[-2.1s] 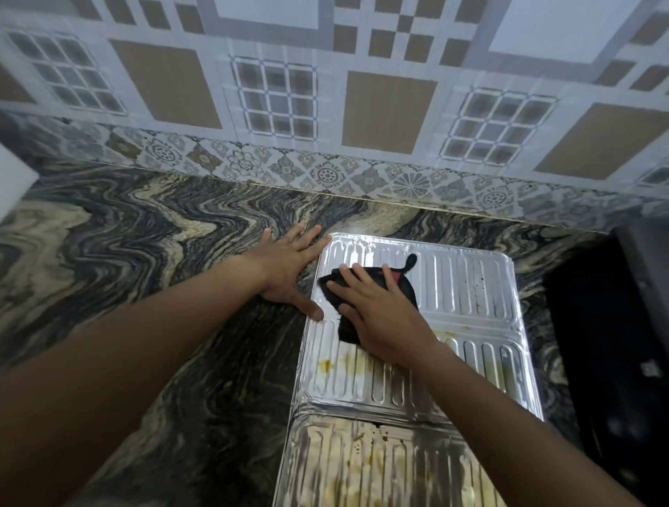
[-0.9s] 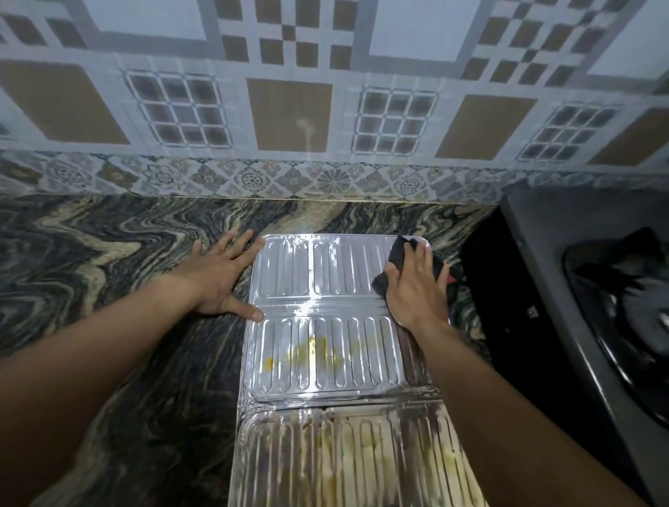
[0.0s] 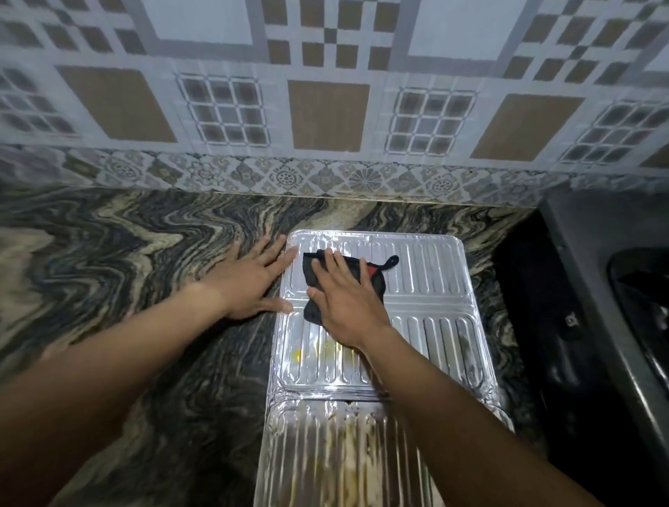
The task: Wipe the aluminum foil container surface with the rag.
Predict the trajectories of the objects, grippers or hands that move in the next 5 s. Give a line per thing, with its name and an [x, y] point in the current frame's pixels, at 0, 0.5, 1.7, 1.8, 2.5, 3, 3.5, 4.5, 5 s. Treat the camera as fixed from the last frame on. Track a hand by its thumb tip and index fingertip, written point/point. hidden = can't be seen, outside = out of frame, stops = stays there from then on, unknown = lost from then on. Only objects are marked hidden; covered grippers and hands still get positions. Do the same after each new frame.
black and red rag: [343, 286] [336, 314] [366, 335] [385, 333] [405, 324] [332, 365] [331, 345] [337, 366] [375, 436]
left hand: [295, 311]/[294, 244] [282, 357]/[288, 264] [284, 358]/[289, 266] [284, 358]/[289, 265] [279, 409]/[281, 296] stops
right hand: [311, 287]/[317, 255] [307, 318]/[305, 284] [334, 339]/[340, 298] [352, 336]/[358, 295] [368, 324]/[375, 289] [308, 387]/[285, 368] [302, 357]/[286, 329] [314, 362]/[301, 346] [344, 469]/[333, 415]

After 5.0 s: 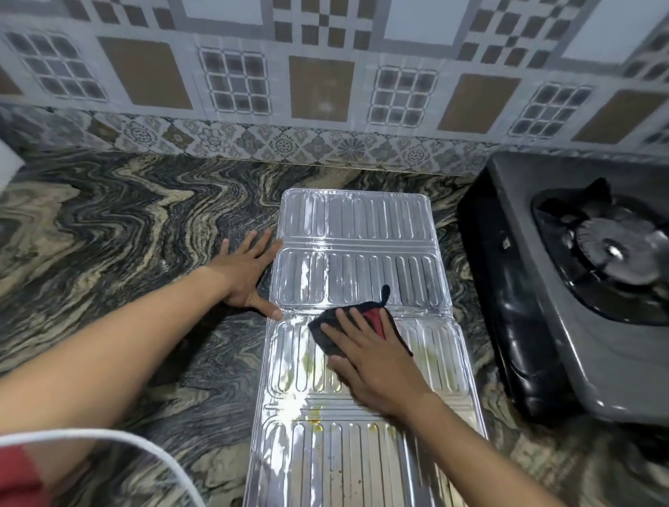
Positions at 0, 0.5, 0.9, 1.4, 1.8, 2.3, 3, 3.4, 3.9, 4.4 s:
black and red rag: [358, 333] [433, 335] [423, 339] [389, 341] [420, 341] [417, 340] [351, 384] [423, 385] [421, 383] [289, 427]
left hand: [281, 320]/[280, 237] [283, 322]/[280, 239] [283, 317]/[282, 263] [281, 317]/[283, 261] [286, 314]/[289, 270] [288, 336]/[287, 291] [283, 332]/[284, 290] [283, 333]/[284, 291] [267, 343]/[276, 301] [266, 342]/[275, 301]
right hand: [333, 355]/[325, 322] [408, 335]/[410, 303] [386, 339]/[388, 307] [351, 345]/[355, 314] [392, 343]/[395, 308] [392, 338]/[393, 306] [321, 390]/[327, 347] [393, 377]/[408, 347] [386, 374]/[400, 342] [256, 447]/[253, 403]

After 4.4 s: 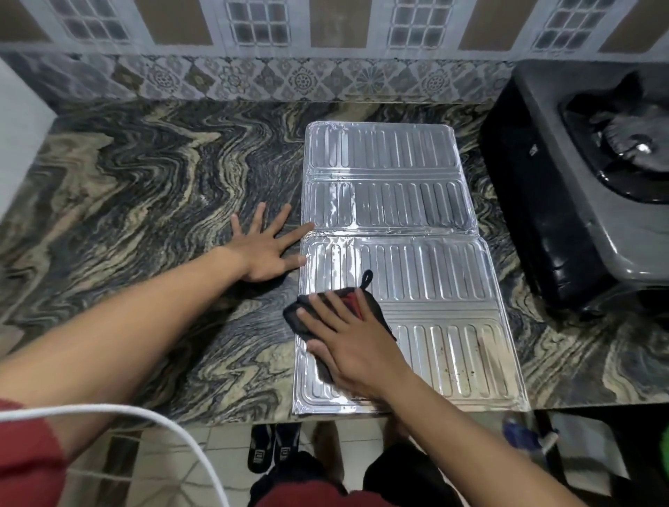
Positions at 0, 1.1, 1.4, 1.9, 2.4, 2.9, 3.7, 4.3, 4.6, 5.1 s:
black and red rag: [338, 323] [408, 292] [385, 316] [441, 309] [435, 336] [411, 361] [408, 334] [389, 368] [467, 335] [408, 356]
left hand: [307, 259]/[311, 224] [309, 367]/[317, 267] [310, 365]/[317, 266] [311, 366]/[320, 265] [314, 367]/[319, 267] [311, 369]/[320, 269] [310, 364]/[320, 267] stops
right hand: [311, 338]/[302, 307] [378, 291]/[384, 261] [361, 322]/[358, 287] [412, 304]/[421, 278] [409, 340]/[412, 304] [378, 358]/[393, 321] [376, 331]/[381, 296] [373, 384]/[356, 350] [438, 325]/[444, 295] [387, 357]/[383, 322]

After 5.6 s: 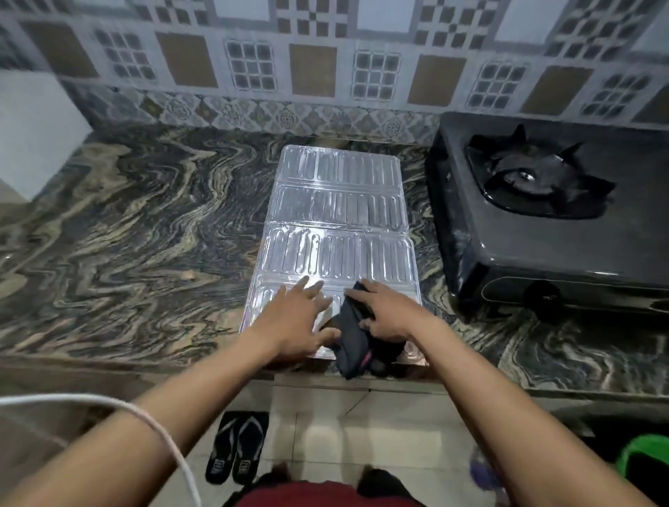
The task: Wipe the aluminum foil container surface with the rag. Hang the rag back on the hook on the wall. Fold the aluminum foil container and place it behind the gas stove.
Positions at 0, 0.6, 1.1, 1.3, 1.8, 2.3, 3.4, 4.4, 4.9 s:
black and red rag: [363, 335] [367, 321] [396, 214] [406, 145] [404, 8] outside outside outside outside
ribbed aluminum foil sheet: [337, 229] [337, 229] [337, 229] [337, 229] [337, 229] hidden hidden [346, 233] [339, 243]
left hand: [337, 330]/[333, 293] [356, 323]/[354, 303] [404, 189]/[411, 164] [412, 109]/[434, 73] outside outside outside [307, 227]/[280, 240] [304, 272]/[253, 275]
right hand: [364, 324]/[347, 285] [397, 305]/[391, 289] [474, 194]/[453, 162] [497, 110]/[475, 77] outside outside outside [333, 168]/[312, 148] [281, 212]/[258, 205]

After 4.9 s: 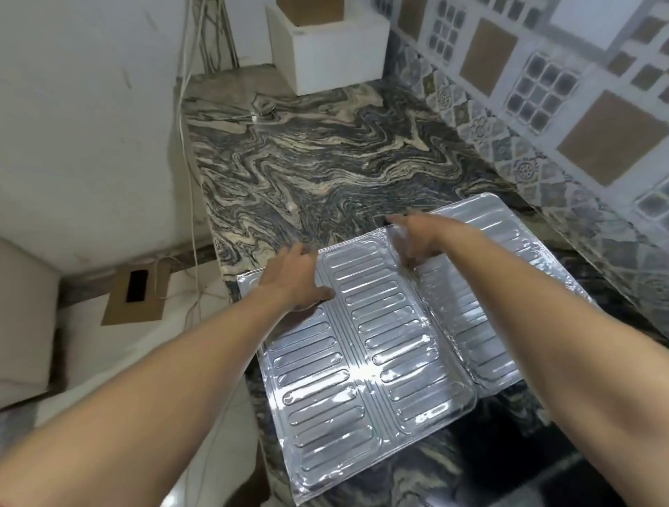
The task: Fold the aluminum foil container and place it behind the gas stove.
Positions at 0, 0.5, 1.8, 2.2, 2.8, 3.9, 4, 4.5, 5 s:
ribbed aluminum foil sheet: [423, 319] [430, 307] [467, 234] [475, 227] [568, 213] outside outside outside outside
left hand: [339, 293]/[313, 251] [341, 273]/[319, 223] [458, 81]/[301, 84] [494, 79]/[310, 60] [451, 116]/[430, 72] outside outside outside outside
right hand: [390, 234]/[386, 212] [407, 253]/[397, 210] [549, 123]/[529, 105] [558, 112]/[539, 94] [668, 106]/[618, 42] outside outside outside outside

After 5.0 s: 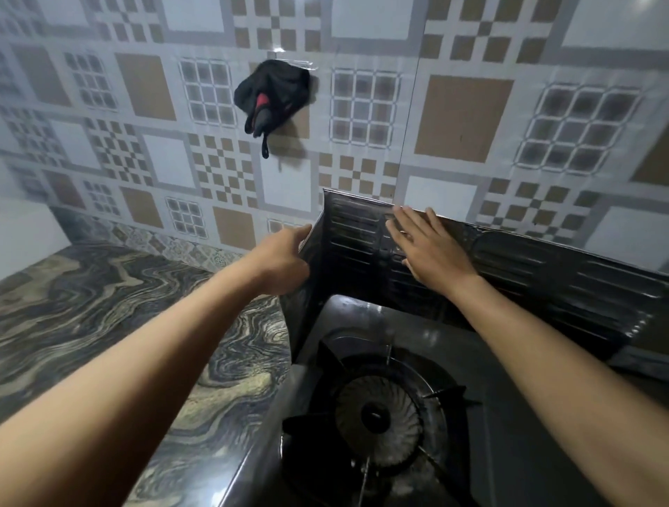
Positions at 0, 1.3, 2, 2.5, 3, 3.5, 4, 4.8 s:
ribbed aluminum foil sheet: [429, 267] [417, 266] [411, 261] [413, 262] [449, 270] [454, 269] [461, 274] [468, 274]
left hand: [302, 270]/[319, 237] [293, 266]/[296, 252] [300, 268]/[310, 213] [303, 268]/[308, 214] [321, 247]/[335, 210] [324, 250]/[335, 207] [450, 294]/[466, 247] [474, 282]/[490, 238]
right hand: [417, 259]/[396, 222] [323, 216]/[316, 205] [314, 254]/[313, 196] [323, 256]/[323, 193] [449, 260]/[423, 228] [464, 268]/[441, 229] [528, 308]/[518, 246] [527, 294]/[516, 251]

